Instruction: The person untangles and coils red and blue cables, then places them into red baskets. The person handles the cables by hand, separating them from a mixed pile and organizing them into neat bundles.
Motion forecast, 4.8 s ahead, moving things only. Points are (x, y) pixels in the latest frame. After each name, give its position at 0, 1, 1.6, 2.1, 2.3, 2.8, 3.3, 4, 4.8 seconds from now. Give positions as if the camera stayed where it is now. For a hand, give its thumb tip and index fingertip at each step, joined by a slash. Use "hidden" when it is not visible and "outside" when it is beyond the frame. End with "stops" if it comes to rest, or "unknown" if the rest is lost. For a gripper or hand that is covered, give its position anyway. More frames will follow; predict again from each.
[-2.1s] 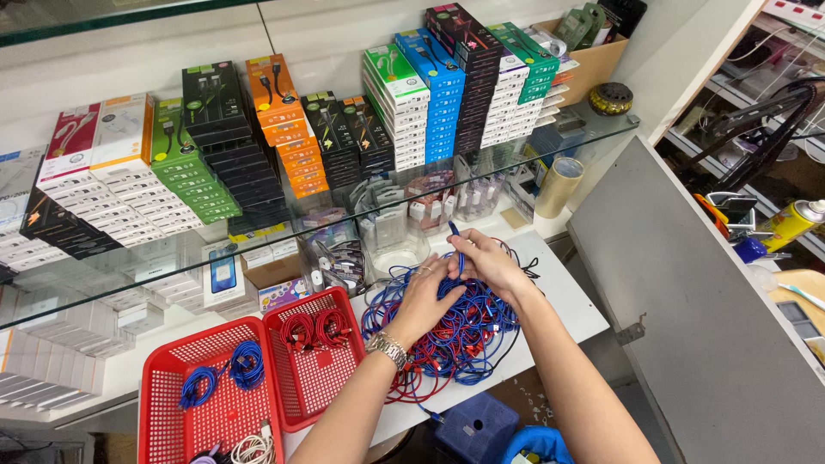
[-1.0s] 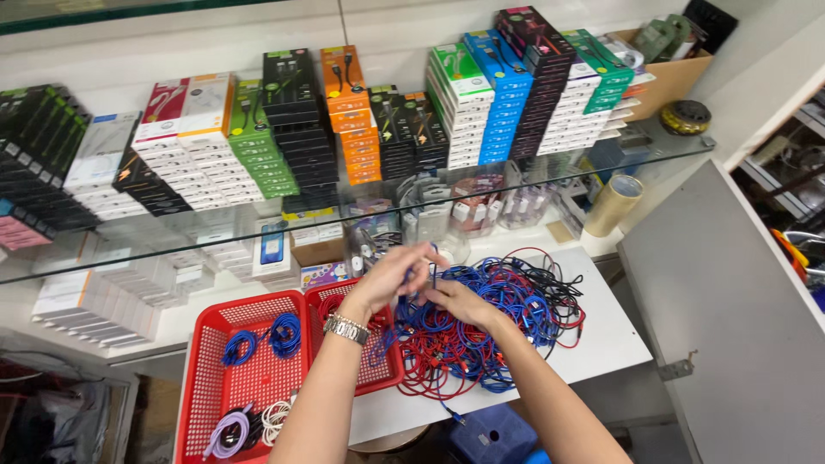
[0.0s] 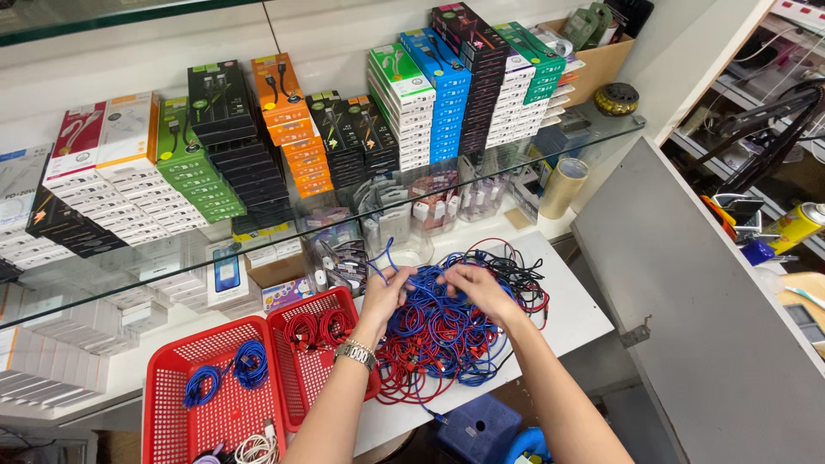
blue braided cable: (410, 273) (405, 270) (418, 271) (425, 272) (419, 272) (432, 267) (417, 268) (430, 252) (393, 274)
left hand: (407, 269)/(415, 274) (401, 282)/(405, 277) (402, 283)/(410, 286) (403, 280)/(411, 281) (363, 268)/(369, 266) (428, 267)/(438, 265) (381, 259)/(389, 256) (359, 259)/(363, 253) (379, 268)/(393, 271)
right hand: (445, 275)/(437, 283) (452, 265)/(441, 257) (485, 239)/(476, 245) (509, 241)/(500, 241) (530, 245)/(523, 239) (475, 284)/(467, 263) (492, 260)/(488, 257) (494, 241)/(500, 238) (426, 280)/(422, 289)

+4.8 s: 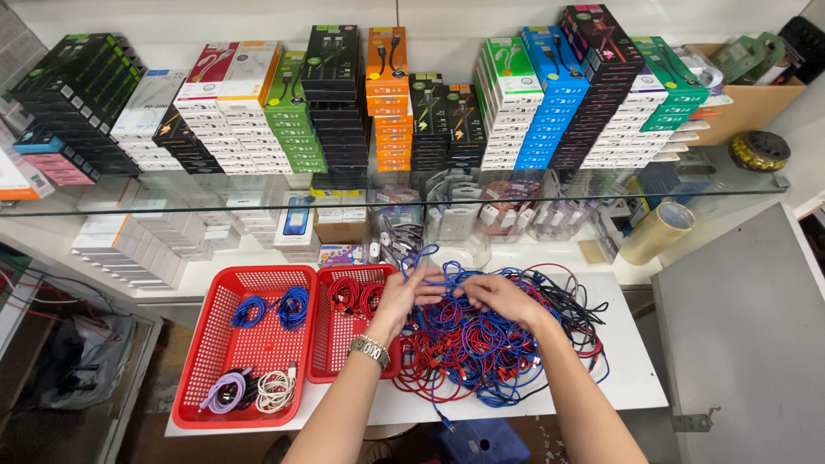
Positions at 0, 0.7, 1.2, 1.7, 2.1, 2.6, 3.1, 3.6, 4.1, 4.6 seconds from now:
blue braided cable: (436, 275) (434, 276) (449, 275) (459, 259) (439, 239) (416, 265) (456, 265) (447, 274) (430, 252) (465, 269)
left hand: (423, 264)/(436, 271) (435, 273)/(445, 280) (444, 272)/(454, 283) (444, 283)/(443, 307) (404, 254)/(414, 264) (427, 271)/(427, 275) (449, 257)/(464, 263) (439, 273)/(440, 295) (445, 260)/(441, 263) (455, 261)/(467, 270)
right hand: (467, 290)/(460, 298) (459, 296)/(450, 286) (479, 270)/(479, 247) (507, 225)/(497, 229) (498, 245)/(496, 249) (449, 303)/(442, 315) (464, 281)/(457, 283) (483, 265)/(473, 272) (437, 304)/(429, 316) (480, 270)/(473, 275)

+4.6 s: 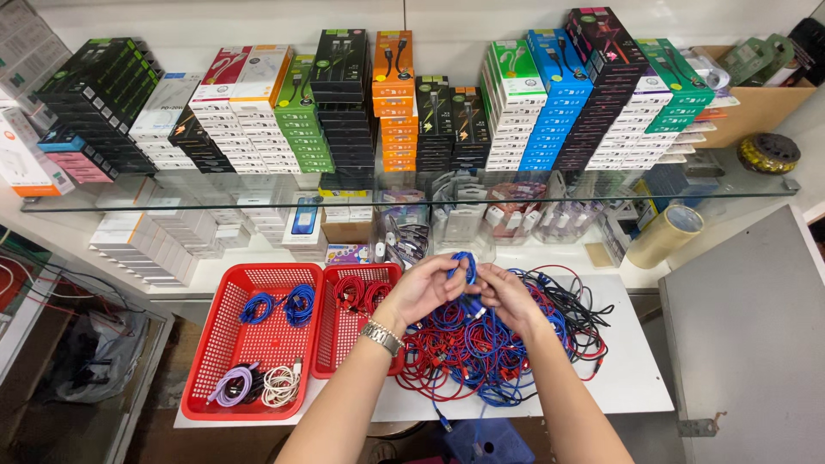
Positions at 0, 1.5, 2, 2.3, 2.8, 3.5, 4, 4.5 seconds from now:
blue braided cable: (464, 267) (439, 281) (416, 270) (422, 271) (433, 278) (444, 281) (437, 276) (433, 275)
left hand: (453, 258)/(465, 267) (421, 268)/(430, 281) (416, 255)/(419, 254) (428, 262)/(432, 265) (431, 270)/(434, 282) (445, 285)/(445, 278) (436, 275)/(432, 265) (428, 274)/(432, 259)
right hand: (479, 269)/(473, 274) (450, 281)/(438, 280) (427, 298)/(424, 296) (431, 296)/(430, 291) (436, 293)/(445, 272) (451, 283)/(456, 277) (443, 286)/(445, 276) (438, 288)/(444, 276)

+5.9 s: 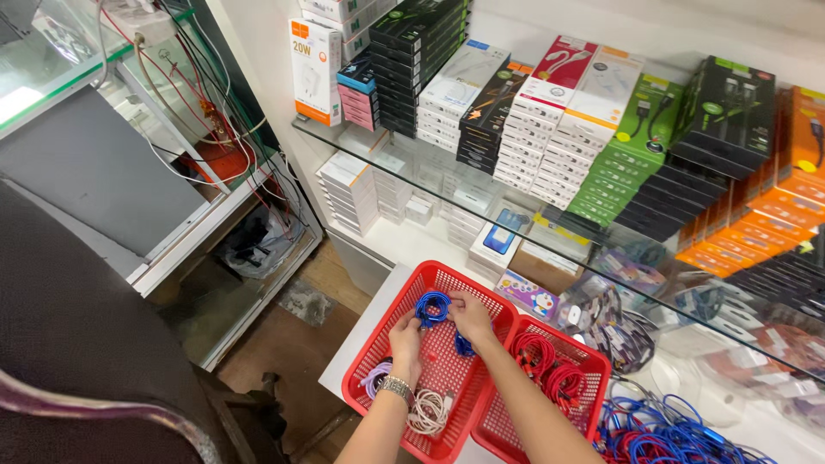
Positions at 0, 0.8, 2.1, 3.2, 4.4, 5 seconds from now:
left hand: (417, 316)/(418, 306) (484, 323)/(491, 318) (686, 449)/(686, 463) outside outside (742, 405)/(734, 430)
right hand: (450, 304)/(448, 293) (501, 316)/(502, 304) outside outside outside outside

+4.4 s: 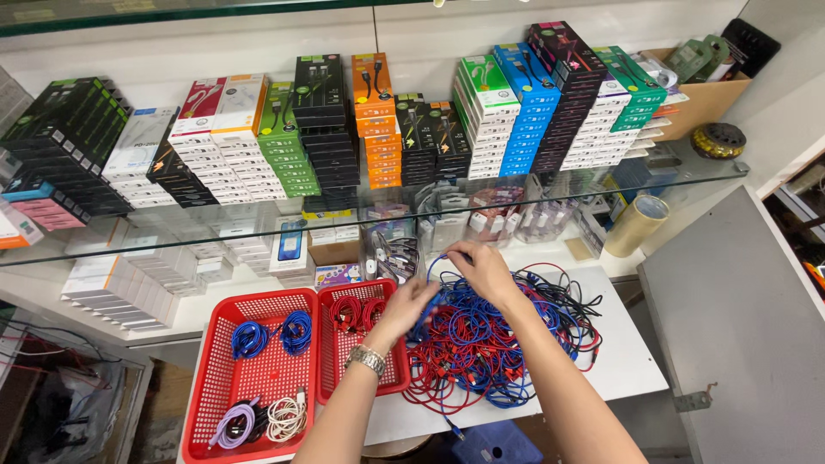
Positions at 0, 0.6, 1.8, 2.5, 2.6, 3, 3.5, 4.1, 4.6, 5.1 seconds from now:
blue braided cable: (429, 286) (409, 303) (437, 267) (400, 260) (396, 268) (402, 268) (431, 262) (436, 259) (435, 274) (423, 258)
left hand: (433, 283)/(436, 295) (388, 244)/(399, 260) (407, 247)/(421, 250) (372, 249)/(387, 250) (372, 254)/(381, 253) (421, 279)/(415, 265) (429, 278)/(431, 271) (428, 267)/(432, 262) (378, 264)/(388, 263) (406, 255)/(420, 256)
right hand: (450, 256)/(448, 252) (433, 308)/(428, 314) (492, 297)/(487, 291) (441, 284)/(447, 286) (441, 279)/(443, 282) (424, 268)/(425, 282) (460, 250)/(463, 260) (450, 296)/(452, 284) (530, 254)/(519, 258) (527, 300)/(542, 299)

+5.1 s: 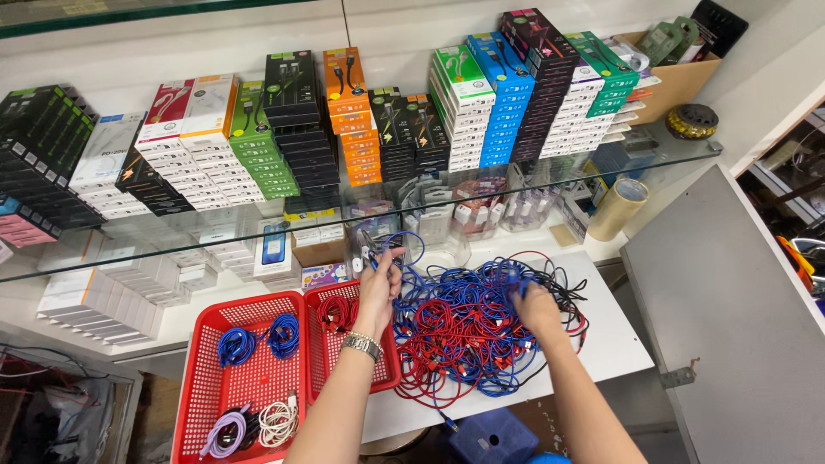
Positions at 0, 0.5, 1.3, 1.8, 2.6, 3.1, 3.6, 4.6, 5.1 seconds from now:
blue braided cable: (406, 255) (419, 252) (416, 273) (408, 259) (381, 281) (418, 252) (398, 276) (394, 266) (385, 264)
left hand: (389, 253)/(403, 253) (401, 245)/(419, 246) (402, 259)/(413, 263) (396, 255)/(414, 275) (322, 266)/(343, 272) (403, 249)/(424, 257) (399, 261)/(410, 278) (394, 263)/(405, 273) (376, 240)/(390, 244)
right hand: (513, 291)/(527, 289) (441, 289)/(439, 293) (455, 277)/(446, 293) (512, 327)/(515, 316) (493, 262)/(490, 280) (437, 284)/(427, 270) (422, 275)/(420, 255) (419, 252)/(414, 262) (401, 296)/(396, 308)

